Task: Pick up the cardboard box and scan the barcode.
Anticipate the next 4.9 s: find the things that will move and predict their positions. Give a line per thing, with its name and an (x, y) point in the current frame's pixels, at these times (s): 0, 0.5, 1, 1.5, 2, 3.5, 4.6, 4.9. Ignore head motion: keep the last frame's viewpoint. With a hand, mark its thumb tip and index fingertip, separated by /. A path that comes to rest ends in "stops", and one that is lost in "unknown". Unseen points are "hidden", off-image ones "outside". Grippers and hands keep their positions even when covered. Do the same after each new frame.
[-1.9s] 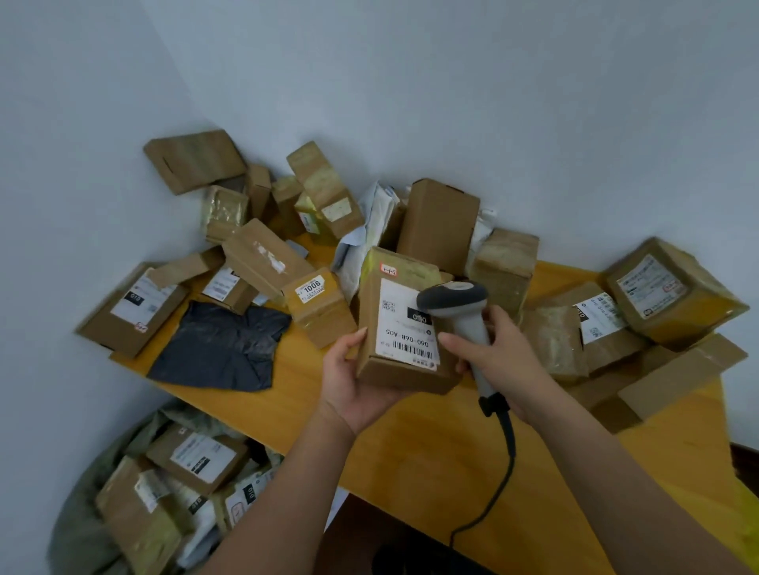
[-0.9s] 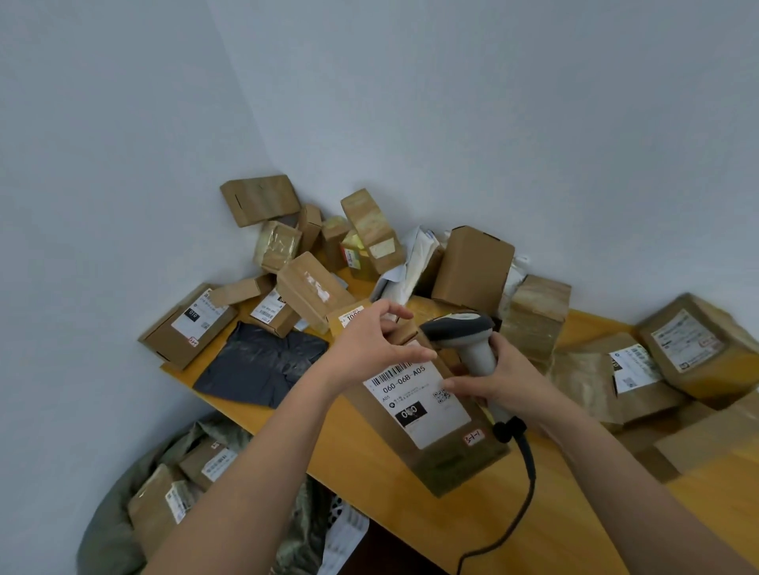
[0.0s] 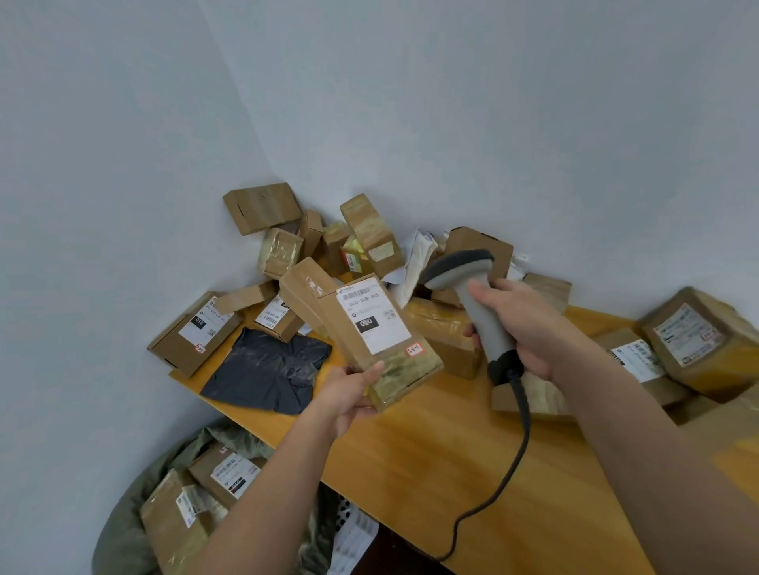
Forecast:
grey corded barcode scanner: (473, 294) (489, 273) (502, 273) (413, 323) (296, 374) (408, 273) (358, 264) (363, 244)
flat cardboard box with 060 label: (379, 339) (392, 345) (393, 351) (319, 410) (179, 512) (190, 410) stops
small cardboard box with 1006 sticker: (355, 330) (355, 330) (355, 330) (355, 330) (355, 330) (359, 328) (304, 249) (309, 234)
left hand: (385, 366)/(377, 367) (390, 368)/(383, 370) (390, 378)/(380, 376) (337, 426)/(327, 436) (225, 523)/(221, 518) (364, 351)/(343, 303) (311, 298)/(298, 257) (291, 246)/(290, 248)
right hand: (465, 280)/(459, 289) (483, 249)/(469, 275) (495, 249)/(480, 274) (403, 306)/(396, 325) (283, 366)/(288, 373) (399, 260)/(406, 268) (322, 250)/(362, 259) (326, 242)/(370, 242)

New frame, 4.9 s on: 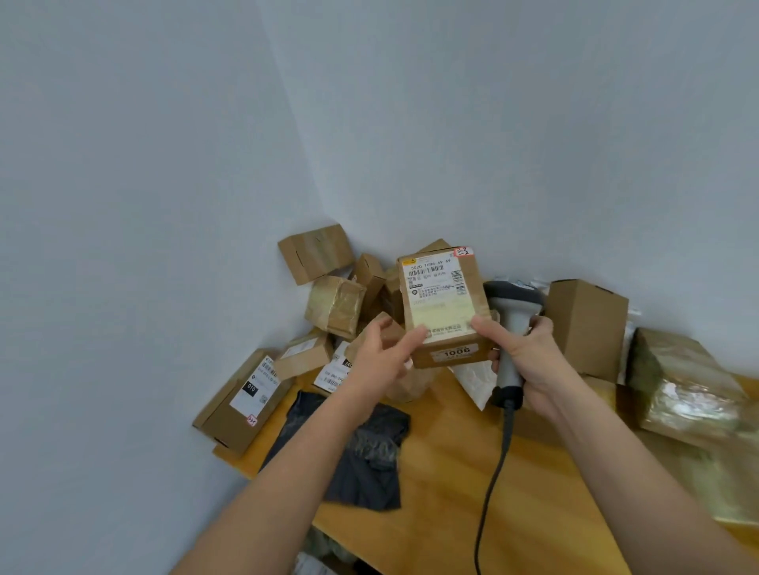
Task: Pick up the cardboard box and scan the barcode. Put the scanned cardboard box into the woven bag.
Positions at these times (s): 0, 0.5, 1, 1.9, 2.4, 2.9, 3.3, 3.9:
grey corded barcode scanner: (514, 318) (496, 308) (494, 271) (529, 277) (471, 329) (362, 496) outside outside
small cardboard box with 1006 sticker: (446, 306) (406, 319) (390, 325) (397, 349) (362, 396) outside outside outside
left hand: (423, 322)/(400, 316) (402, 348)/(395, 340) (388, 349)/(380, 345) (385, 365)/(376, 367) (343, 418)/(341, 417) outside outside outside
right hand: (472, 318)/(510, 312) (484, 294)/(485, 300) (492, 259)/(475, 276) (523, 259)/(506, 286) (439, 350)/(444, 349) (350, 544)/(352, 509) outside outside

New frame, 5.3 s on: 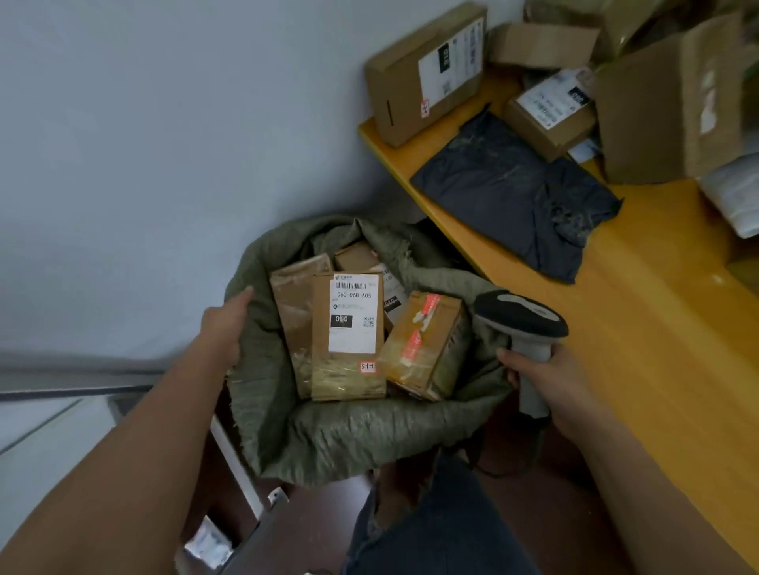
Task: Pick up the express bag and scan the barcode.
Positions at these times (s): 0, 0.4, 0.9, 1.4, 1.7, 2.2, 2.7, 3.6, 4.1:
grey corded barcode scanner: (528, 340) (557, 292) (631, 248) (573, 252) (647, 207) (685, 217) (587, 296) (668, 317) outside
green woven sack: (362, 350) (348, 324) (354, 298) (364, 308) (351, 282) (372, 298) (378, 326) (371, 313) (371, 313)
left hand: (249, 289)/(242, 306) (109, 229)/(116, 249) (124, 108)/(171, 137) (176, 185)/(191, 207) (21, 47)/(66, 73) (196, 154)/(196, 164) (322, 348)/(324, 319) (370, 331)/(369, 334) (538, 262)/(557, 233)
right hand: (495, 349)/(504, 351) (523, 311)/(534, 317) (575, 254)/(582, 248) (534, 263)/(542, 263) (585, 210)/(598, 208) (620, 216)/(630, 211) (545, 302)/(557, 298) (627, 317)/(634, 312) outside

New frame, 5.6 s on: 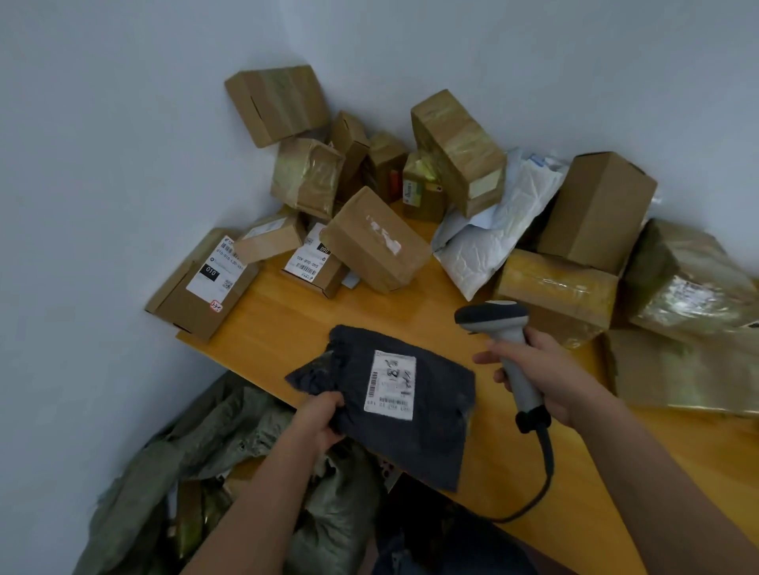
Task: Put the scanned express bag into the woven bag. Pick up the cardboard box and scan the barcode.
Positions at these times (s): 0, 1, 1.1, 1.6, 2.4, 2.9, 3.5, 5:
grey corded barcode scanner: (504, 337) (484, 350) (488, 352) (494, 355) (493, 361) (527, 357) (554, 274) outside
dark grey plastic express bag: (397, 397) (416, 418) (424, 421) (416, 391) (425, 414) (391, 386) (426, 376) (321, 312)
left hand: (344, 409)/(349, 395) (415, 460)/(404, 393) (402, 436)/(417, 386) (401, 428)/(352, 398) (397, 436)/(408, 419) (407, 428)/(417, 389) (369, 356)/(373, 339) (312, 332)/(296, 312)
right hand: (484, 340)/(483, 332) (466, 357)/(468, 349) (470, 357)/(471, 350) (475, 359)/(476, 352) (472, 357)/(474, 365) (480, 369)/(523, 335) (511, 310)/(536, 260) outside/(638, 252)

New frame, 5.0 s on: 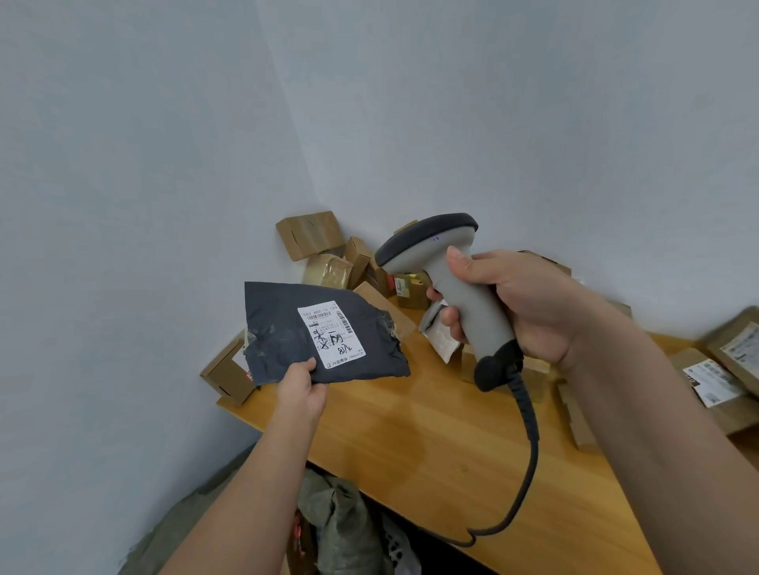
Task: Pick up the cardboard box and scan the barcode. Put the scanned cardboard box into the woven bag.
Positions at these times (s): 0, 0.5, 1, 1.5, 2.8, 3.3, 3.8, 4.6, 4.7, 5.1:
grey corded barcode scanner: (452, 270) (386, 323) (300, 396) (312, 406) (445, 301) (432, 316) (430, 322) (400, 376) (397, 363) (441, 323)
dark grey plastic express bag: (323, 333) (270, 415) (239, 483) (207, 552) (189, 545) stops
cardboard box with torn label patch: (385, 308) (385, 308) (385, 308) (385, 308) (382, 314) (364, 345) (368, 361) (332, 393) (325, 396) (339, 395)
left hand: (319, 363)/(310, 352) (229, 431)/(226, 433) unknown
right hand: (437, 254)/(424, 268) (370, 313)/(369, 332) (282, 388)/(289, 402) (298, 401)/(304, 412) (435, 293)/(433, 305) (423, 310)/(421, 321) (410, 322)/(417, 329) (381, 363)/(391, 379) (383, 353)/(388, 367) (428, 311)/(423, 334)

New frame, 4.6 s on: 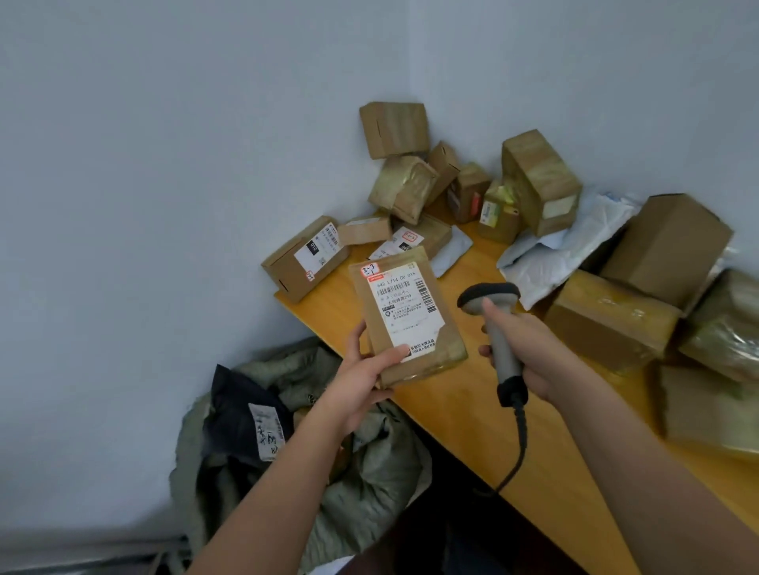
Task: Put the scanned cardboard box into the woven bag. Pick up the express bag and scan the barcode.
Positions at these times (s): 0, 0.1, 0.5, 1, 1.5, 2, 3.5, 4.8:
grey corded barcode scanner: (495, 318) (498, 302) (609, 268) (737, 259) (715, 251) (660, 238) (678, 239) (374, 414)
cardboard box with torn label patch: (407, 317) (399, 319) (413, 321) (424, 324) (415, 321) (390, 312) (401, 305) (266, 445)
left hand: (410, 352)/(371, 322) (407, 354)/(364, 322) (438, 347)/(375, 328) (455, 346)/(384, 328) (445, 344)/(379, 329) (416, 342)/(357, 323) (417, 317)/(371, 319) (269, 443)/(241, 445)
right hand: (477, 298)/(479, 317) (486, 288)/(482, 304) (601, 247)/(572, 277) (742, 228)/(679, 263) (719, 222)/(660, 251) (656, 212)/(605, 244) (669, 212)/(618, 248) (355, 435)/(358, 428)

